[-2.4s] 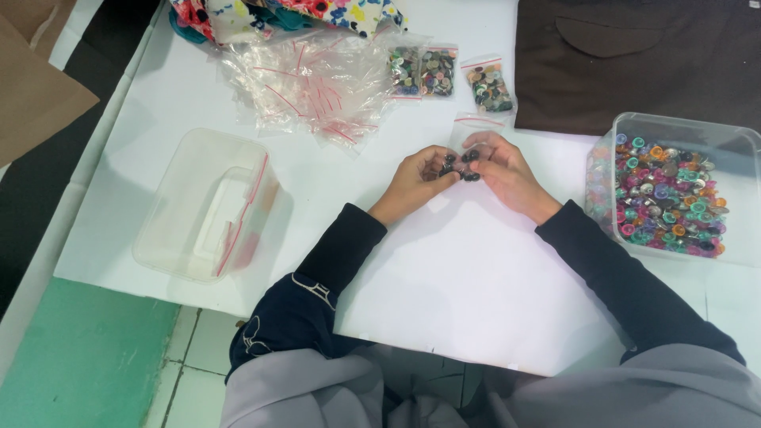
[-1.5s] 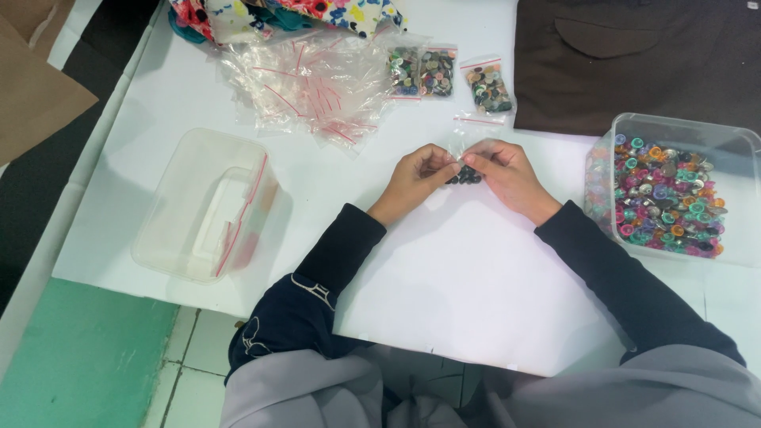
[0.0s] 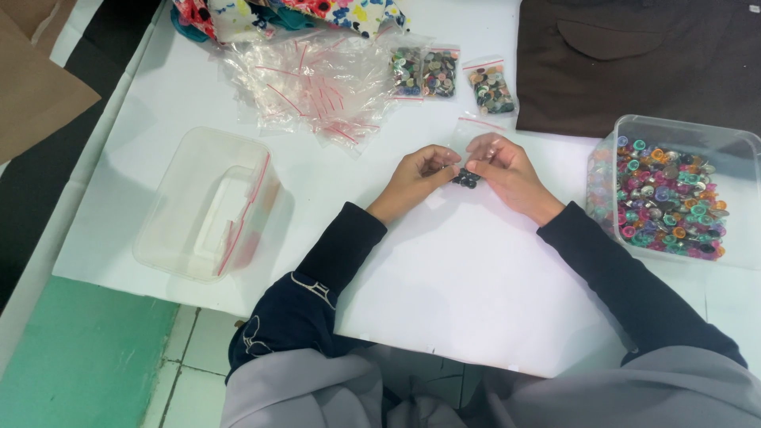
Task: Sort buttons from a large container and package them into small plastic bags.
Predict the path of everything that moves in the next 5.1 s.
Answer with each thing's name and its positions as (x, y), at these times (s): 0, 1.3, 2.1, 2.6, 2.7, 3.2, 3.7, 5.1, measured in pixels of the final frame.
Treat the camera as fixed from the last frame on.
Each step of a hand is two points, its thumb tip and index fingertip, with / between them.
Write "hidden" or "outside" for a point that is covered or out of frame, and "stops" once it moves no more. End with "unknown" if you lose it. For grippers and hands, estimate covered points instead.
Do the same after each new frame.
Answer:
small zip bag of black buttons: (472, 156) (456, 167) (454, 171) (452, 194) (452, 197) (456, 198) (454, 198) (451, 203)
left hand: (457, 170)/(460, 158) (456, 182)/(454, 171) (455, 184)/(454, 180) (463, 205)/(455, 200) (470, 199)/(458, 184) (451, 171)/(442, 176) stops
right hand: (467, 165)/(471, 157) (463, 175)/(463, 171) (463, 181)/(460, 172) (467, 166)/(466, 177) (465, 169)/(467, 183) (473, 164)/(471, 184) (472, 167)/(471, 186) (463, 173)/(460, 183)

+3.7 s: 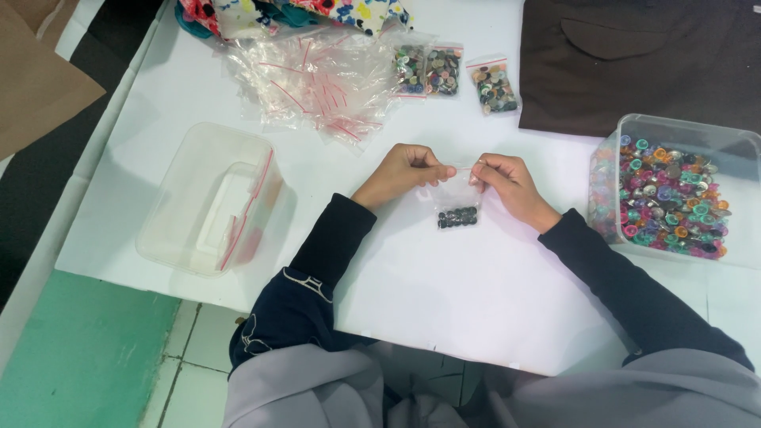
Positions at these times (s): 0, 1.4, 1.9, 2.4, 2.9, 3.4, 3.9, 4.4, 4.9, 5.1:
small zip bag of black buttons: (457, 197) (453, 202) (452, 205) (451, 203) (450, 200) (447, 191) (413, 165) (193, 196) (178, 230) (176, 224)
left hand: (453, 174)/(445, 177) (456, 172)/(450, 177) (458, 175)/(453, 178) (457, 173)/(453, 173) (449, 169)/(445, 176) (445, 169)/(444, 167) (411, 188)/(406, 170) (186, 206)/(181, 204) (181, 249)/(180, 246) (189, 244)/(179, 242)
right hand: (475, 166)/(474, 185) (465, 172)/(462, 182) (464, 173)/(464, 187) (463, 170)/(467, 185) (465, 168)/(472, 187) (469, 161)/(470, 184) (425, 156)/(420, 151) (216, 160)/(203, 169) (174, 207)/(172, 206) (171, 196)/(166, 199)

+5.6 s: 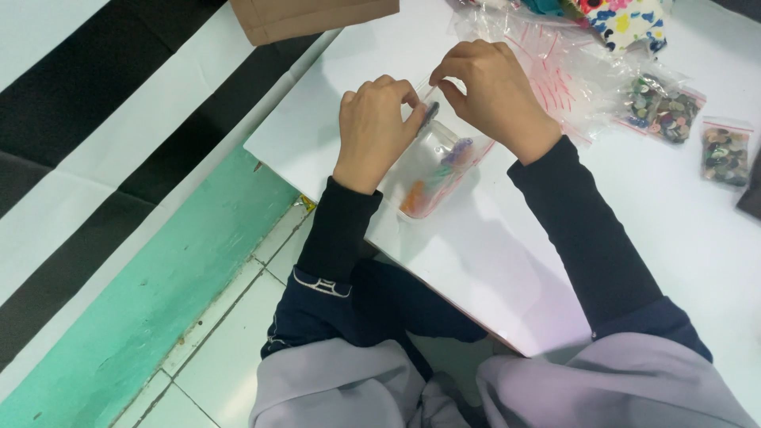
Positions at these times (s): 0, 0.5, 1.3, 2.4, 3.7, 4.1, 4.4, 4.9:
left hand: (419, 105)/(410, 112) (401, 100)/(398, 100) (396, 103)/(392, 110) (404, 103)/(395, 108) (619, 243)/(622, 233) (708, 282)/(721, 272) outside outside
right hand: (445, 80)/(435, 86) (436, 82)/(421, 80) (438, 75)/(432, 76) (442, 72)/(432, 68) (643, 258)/(645, 228) (735, 319)/(746, 294) outside outside

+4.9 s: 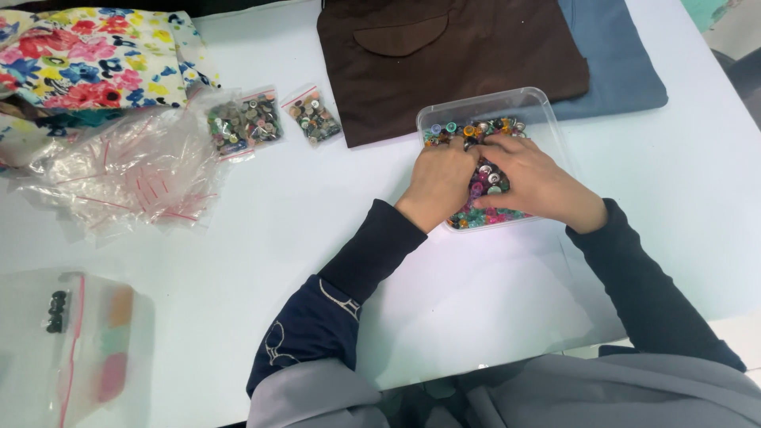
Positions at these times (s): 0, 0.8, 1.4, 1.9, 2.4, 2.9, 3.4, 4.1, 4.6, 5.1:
dark round button: hidden hidden hidden hidden hidden hidden (468, 149) (349, 201) (352, 209) (352, 211)
dark round button: hidden hidden hidden hidden hidden hidden (490, 144) (370, 215) (377, 209) (376, 204)
left hand: (460, 179)/(473, 154) (464, 166)/(476, 139) (459, 176)/(469, 154) (461, 169)/(471, 166) (461, 168)/(469, 169) (461, 169)/(462, 170) (465, 159)/(474, 144) (349, 208)/(346, 200) (351, 217)/(348, 210) (349, 219)/(349, 212)
right hand: (469, 207)/(475, 153) (500, 149)/(490, 131) (481, 189)/(479, 148) (495, 164)/(479, 151) (505, 161)/(491, 158) (495, 163)/(479, 155) (495, 148)/(492, 142) (367, 225)/(367, 221) (367, 219)/(370, 216) (371, 212)/(365, 208)

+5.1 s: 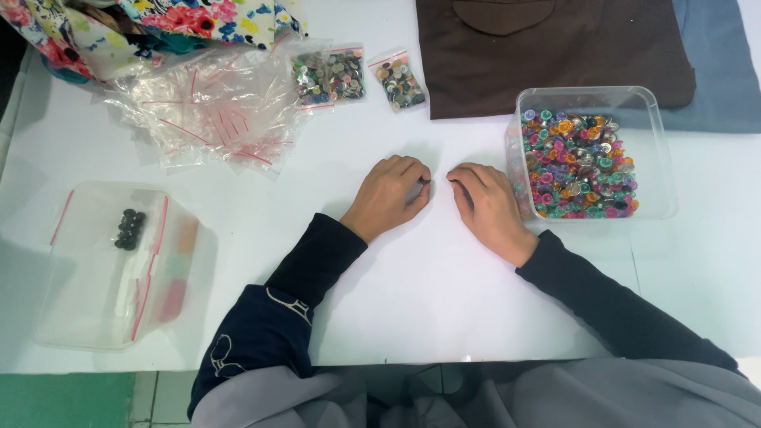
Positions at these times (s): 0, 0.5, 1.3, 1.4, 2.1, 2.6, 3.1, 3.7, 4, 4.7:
dark round button: hidden hidden hidden hidden hidden hidden hidden hidden (594, 156) (378, 156)
dark round button: hidden hidden hidden hidden hidden hidden hidden hidden (598, 167) (419, 194)
left hand: (426, 187)/(427, 180) (421, 181)/(422, 174) (428, 184)/(428, 164) (436, 184)/(438, 164) (547, 196)/(557, 173) (547, 175)/(562, 162) (574, 173)/(571, 167) (577, 172)/(576, 165) (582, 164)/(591, 152) (384, 165)/(377, 151)
right hand: (453, 183)/(447, 178) (447, 179)/(442, 173) (448, 194)/(447, 179) (451, 206)/(450, 189) (590, 202)/(583, 169) (592, 174)/(587, 157) (594, 173)/(582, 158) (597, 177)/(598, 163) (603, 175)/(607, 166) (420, 199)/(422, 195)

